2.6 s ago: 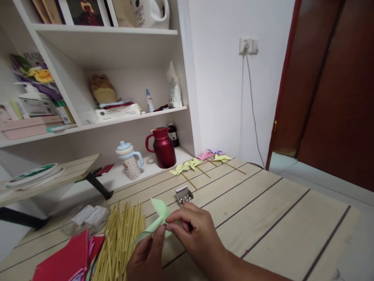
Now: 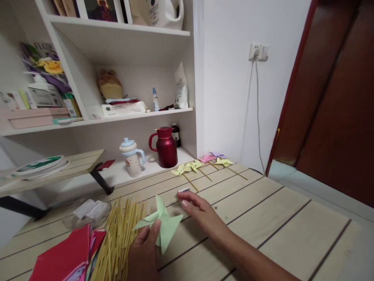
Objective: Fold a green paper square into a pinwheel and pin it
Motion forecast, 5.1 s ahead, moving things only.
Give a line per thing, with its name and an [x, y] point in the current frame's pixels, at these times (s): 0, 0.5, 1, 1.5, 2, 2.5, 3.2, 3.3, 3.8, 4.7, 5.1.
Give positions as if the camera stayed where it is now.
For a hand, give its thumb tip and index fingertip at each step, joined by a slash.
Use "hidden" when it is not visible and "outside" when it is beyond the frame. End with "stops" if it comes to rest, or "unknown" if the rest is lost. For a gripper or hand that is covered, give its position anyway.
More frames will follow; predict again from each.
green paper pinwheel: [161, 220] [170, 223] [175, 223] [174, 218] [179, 216] [175, 222] [175, 223] [174, 222] [163, 220] [170, 224] [175, 225]
right hand: [181, 204]/[176, 198] [174, 229]/[174, 219] [178, 224]/[182, 226] [180, 220]/[180, 223] [183, 217]/[181, 215] [179, 226]/[178, 224] [178, 226]/[179, 224] [178, 224]/[178, 218] [176, 216]/[174, 223] [183, 211]/[175, 203] [182, 220]/[181, 222]

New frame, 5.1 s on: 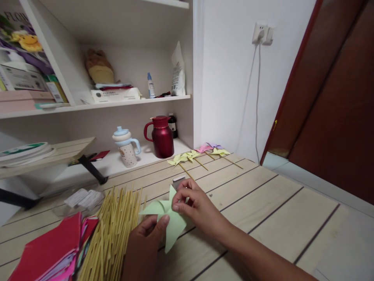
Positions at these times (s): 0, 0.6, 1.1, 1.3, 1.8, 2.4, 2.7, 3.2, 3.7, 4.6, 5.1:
right hand: [175, 207]/[174, 209] [175, 208]/[174, 210] [173, 210]/[173, 210] [178, 194]/[174, 195] [177, 195]/[176, 194] [171, 206]/[171, 210] [178, 192]/[177, 194] [180, 187]/[172, 198] [169, 208]/[170, 205] [171, 209]/[169, 207] [171, 212]/[167, 207]

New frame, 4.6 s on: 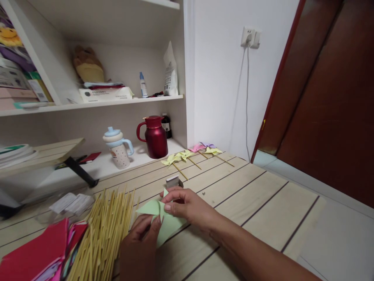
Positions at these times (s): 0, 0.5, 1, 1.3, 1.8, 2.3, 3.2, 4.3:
green paper pinwheel: [161, 213] [160, 213] [161, 213] [161, 212] [157, 211] [159, 212] [156, 212] [151, 209]
left hand: [163, 217]/[163, 220] [160, 217]/[160, 219] [165, 218]/[164, 219] [162, 216]/[160, 219] [158, 215]/[158, 217] [162, 214]/[161, 218] [159, 214]/[161, 219] [151, 212]/[150, 215]
right hand: [163, 209]/[162, 207] [163, 213]/[159, 207] [161, 217]/[163, 208] [163, 212]/[161, 203] [168, 200]/[167, 189] [168, 200]/[165, 204] [163, 207]/[161, 214] [161, 210]/[160, 191]

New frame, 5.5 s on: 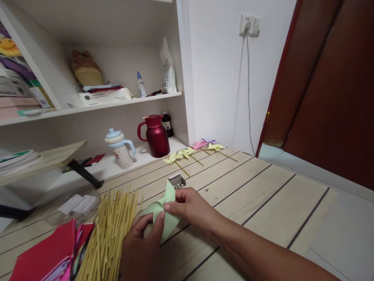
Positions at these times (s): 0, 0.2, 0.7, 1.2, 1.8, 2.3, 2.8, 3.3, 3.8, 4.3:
green paper pinwheel: [163, 208] [164, 208] [165, 207] [164, 211] [142, 210] [135, 211] [145, 209] [149, 208] [152, 206] [152, 208]
left hand: [163, 213]/[160, 217] [166, 212]/[162, 215] [162, 210]/[159, 211] [164, 216]/[164, 218] [145, 220]/[147, 213] [134, 226]/[137, 213] [145, 210]/[148, 215] [153, 218]/[151, 213] [153, 213]/[153, 218] [156, 214]/[155, 215]
right hand: [164, 209]/[163, 211] [166, 207]/[165, 210] [167, 205]/[168, 209] [165, 212]/[167, 215] [169, 194]/[166, 184] [164, 217]/[153, 206] [156, 219]/[158, 224] [158, 212]/[161, 218] [161, 213]/[169, 221] [160, 213]/[168, 222]

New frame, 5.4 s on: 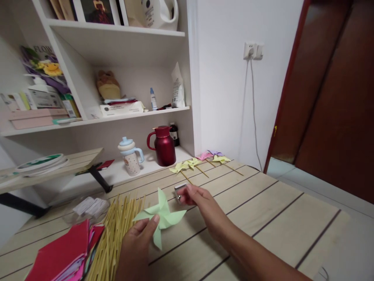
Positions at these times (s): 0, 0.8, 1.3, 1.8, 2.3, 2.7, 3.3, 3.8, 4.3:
green paper pinwheel: [161, 215] [170, 218] [170, 217] [170, 219] [172, 219] [172, 219] [172, 218] [168, 215] [169, 215]
small metal thumbtack: [211, 202] [211, 202] [211, 201] [211, 202] [210, 200] [210, 201] [211, 201] [179, 217] [172, 225]
left hand: [161, 219]/[163, 219] [174, 217]/[168, 223] [173, 221]/[165, 222] [171, 218]/[166, 224] [171, 219]/[166, 225] [174, 218]/[166, 223] [174, 218]/[166, 223] [166, 218]/[161, 222] [169, 222]/[167, 221]
right hand: [189, 182]/[180, 193] [216, 203]/[211, 198] [214, 203]/[210, 199] [213, 201]/[211, 197] [212, 202]/[210, 198] [214, 204]/[212, 203] [215, 204]/[213, 203] [181, 215]/[181, 218] [172, 223]/[171, 224]

